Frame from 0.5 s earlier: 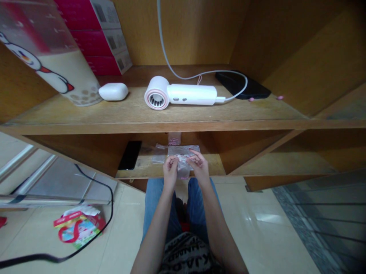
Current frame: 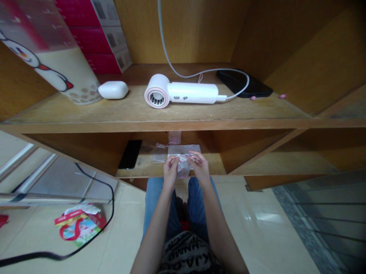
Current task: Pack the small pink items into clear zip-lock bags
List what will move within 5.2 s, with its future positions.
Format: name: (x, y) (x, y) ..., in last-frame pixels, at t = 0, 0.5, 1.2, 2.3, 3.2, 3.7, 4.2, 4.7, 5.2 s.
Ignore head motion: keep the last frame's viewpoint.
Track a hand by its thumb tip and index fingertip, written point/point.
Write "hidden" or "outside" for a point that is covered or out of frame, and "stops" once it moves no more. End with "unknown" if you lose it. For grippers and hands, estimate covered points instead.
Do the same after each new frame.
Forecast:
clear zip-lock bag with pink items: (183, 164) (184, 164) (184, 157) stops
left hand: (178, 158)/(180, 160) (178, 161)/(177, 162) (180, 158)/(178, 157) (182, 155)/(180, 153) (179, 153)/(180, 153) (178, 153)/(178, 154) (181, 153)/(175, 148) (185, 155)/(178, 147) (180, 154)/(175, 144)

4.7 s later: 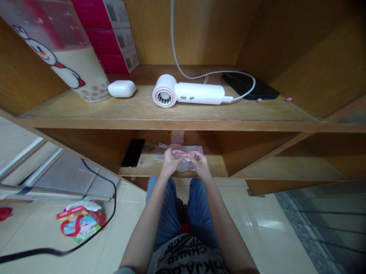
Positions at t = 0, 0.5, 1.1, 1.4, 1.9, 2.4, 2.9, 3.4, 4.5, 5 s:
clear zip-lock bag with pink items: (185, 161) (185, 160) (181, 156) (181, 146) (179, 142) (178, 139) stops
clear zip-lock bag: hidden hidden hidden hidden hidden hidden (161, 150) (163, 149) (182, 158) (181, 159)
left hand: (188, 155)/(181, 147) (183, 154)/(178, 144) (172, 150)/(167, 141) (167, 151)/(164, 146) (163, 154)/(163, 153) (163, 155)/(163, 153) (169, 151)/(158, 146) (171, 148)/(159, 142) (186, 164)/(182, 150) (185, 164)/(182, 149)
right hand: (188, 154)/(187, 156) (191, 155)/(188, 155) (184, 159)/(183, 155) (187, 148)/(186, 148) unknown

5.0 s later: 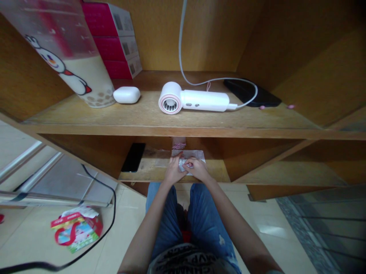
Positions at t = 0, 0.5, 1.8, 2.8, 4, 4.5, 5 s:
right hand: (185, 165)/(186, 166) (186, 163)/(186, 165) (188, 161)/(187, 163) (188, 161)/(188, 162) (196, 161)/(194, 161) (188, 160)/(187, 161) (198, 161)/(196, 161)

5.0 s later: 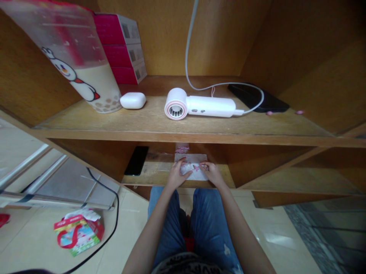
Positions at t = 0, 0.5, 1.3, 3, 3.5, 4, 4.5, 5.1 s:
right hand: (201, 166)/(199, 166) (200, 167)/(198, 168) (191, 165)/(190, 166) (195, 141)/(196, 136) unknown

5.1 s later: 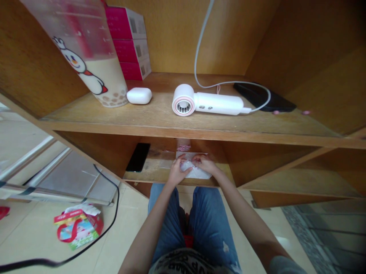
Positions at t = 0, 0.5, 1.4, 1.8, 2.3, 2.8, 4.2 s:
left hand: (192, 168)/(185, 155) (191, 168)/(186, 155) (191, 167)/(182, 153) (184, 160)/(185, 160) (187, 161)/(187, 160) (184, 157)/(185, 160) (191, 162)/(191, 163)
right hand: (194, 162)/(192, 161) (192, 162)/(193, 162) (190, 163)/(189, 165) (195, 157)/(196, 148) (198, 157)/(196, 158) (196, 157)/(195, 159) (193, 162)/(192, 162)

